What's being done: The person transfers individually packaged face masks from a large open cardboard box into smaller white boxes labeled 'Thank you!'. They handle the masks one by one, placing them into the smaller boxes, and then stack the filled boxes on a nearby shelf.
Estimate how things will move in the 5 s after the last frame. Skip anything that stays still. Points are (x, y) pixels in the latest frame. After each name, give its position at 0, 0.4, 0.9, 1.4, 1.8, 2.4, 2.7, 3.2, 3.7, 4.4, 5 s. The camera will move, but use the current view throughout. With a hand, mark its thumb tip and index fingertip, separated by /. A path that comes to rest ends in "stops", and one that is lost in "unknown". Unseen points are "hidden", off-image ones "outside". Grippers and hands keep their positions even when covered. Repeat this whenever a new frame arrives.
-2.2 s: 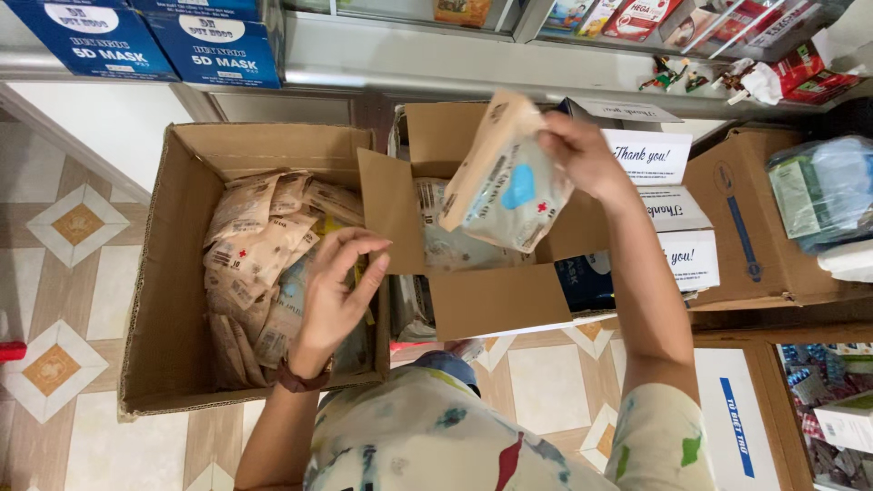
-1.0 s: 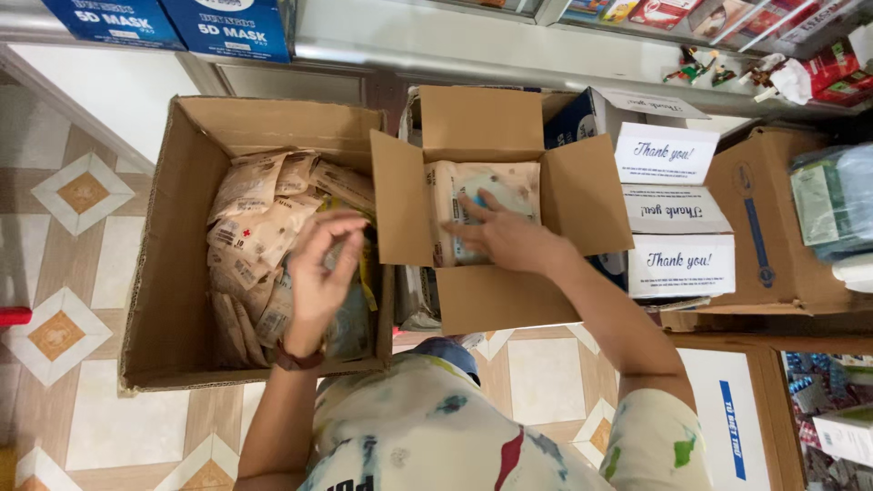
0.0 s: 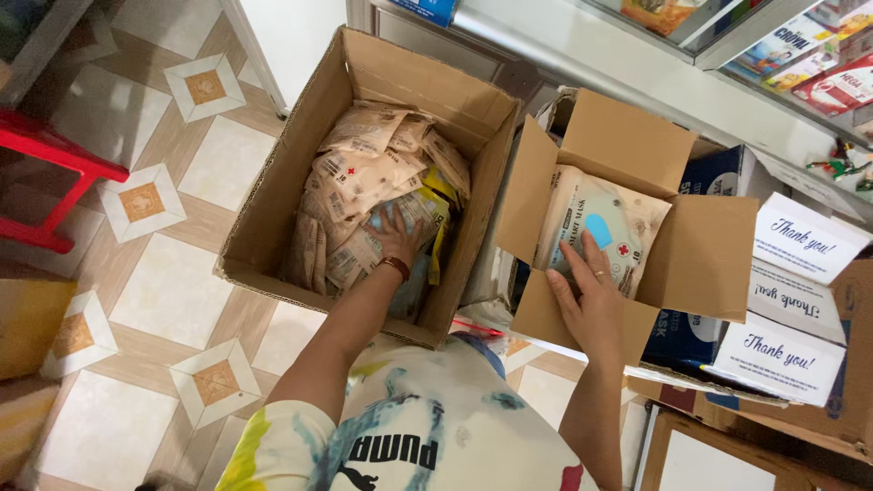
beige face mask packet: (408, 224) (402, 197) (377, 182) (526, 212) (619, 176) (561, 216) (569, 221) (573, 220) (573, 220) (613, 232) (613, 232)
left hand: (393, 261)/(419, 219) (392, 202)/(398, 183) (334, 189)/(340, 161) (488, 242)/(488, 195) (508, 254)/(515, 207) (491, 249)/(504, 230) (493, 251)/(505, 233) (493, 253)/(507, 237) (485, 246)/(501, 233) (410, 244)/(406, 233) (406, 256)/(409, 248)
right hand: (550, 273)/(565, 244) (549, 280)/(562, 249) (549, 280)/(558, 255) (624, 272)/(637, 233) (705, 155)/(699, 143) (581, 162)/(576, 163) (588, 170)/(585, 168) (588, 205)/(599, 171) (540, 249)/(557, 202) (562, 260)/(569, 243) (555, 265)/(562, 247)

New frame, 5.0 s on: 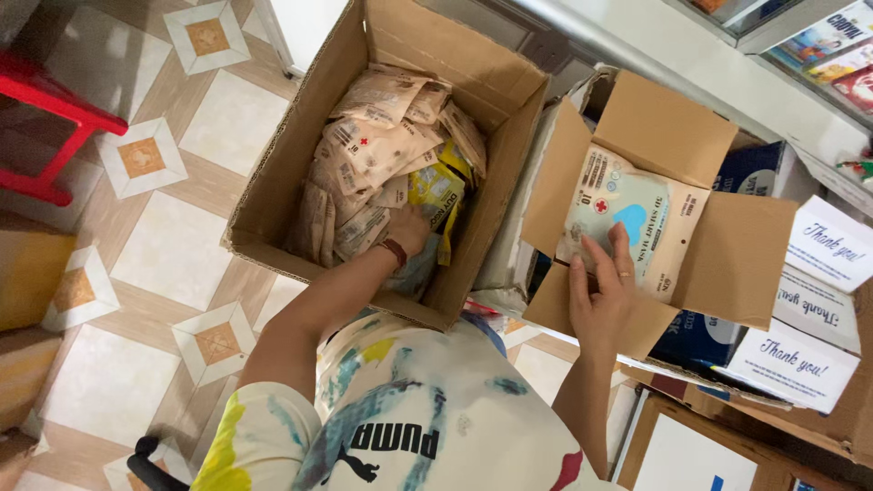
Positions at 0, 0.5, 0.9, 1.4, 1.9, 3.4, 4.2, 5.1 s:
beige face mask packet: (413, 256) (418, 214) (430, 139) (656, 229) (739, 240) (694, 220) (776, 220) (776, 220)
left hand: (415, 234)/(418, 225) (406, 199)/(403, 187) (362, 158)/(363, 138) (483, 217)/(489, 196) (491, 214)/(507, 198) (483, 212)/(498, 200) (500, 192)/(508, 154) (551, 268)/(591, 219)
right hand: (577, 258)/(586, 239) (587, 260)/(594, 240) (580, 262)/(584, 242) (560, 289)/(570, 259) (664, 268)/(653, 228) (560, 247)/(577, 181) (786, 275)/(845, 269) (764, 293)/(708, 230)

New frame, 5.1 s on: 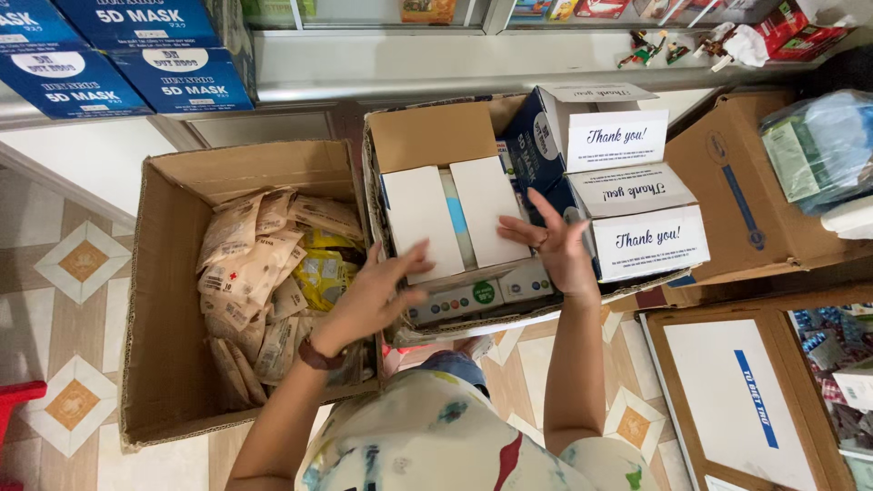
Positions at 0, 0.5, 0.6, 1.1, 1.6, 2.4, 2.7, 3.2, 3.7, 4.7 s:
blue and white 'Thank you!' mask box: (454, 218) (448, 223) (447, 222) (452, 225) (475, 141) (463, 150) (463, 148) (537, 74) (634, 92) (619, 121)
left hand: (422, 297)/(426, 241) (414, 210)/(371, 148) (398, 194)/(355, 141) (419, 251)/(399, 211) (431, 154)/(414, 113) (425, 158)/(415, 127) (424, 160)/(414, 130) (458, 118)/(448, 68) (607, 85)/(598, 42) (377, 121)/(360, 89)
right hand: (584, 222)/(531, 194) (506, 248)/(526, 213) (506, 247)/(525, 213) (511, 246)/(515, 221) (533, 153)/(540, 131) (507, 163)/(518, 149) (508, 164)/(517, 149) (598, 124)/(631, 91) (703, 93)/(701, 77) (627, 71)/(654, 30)

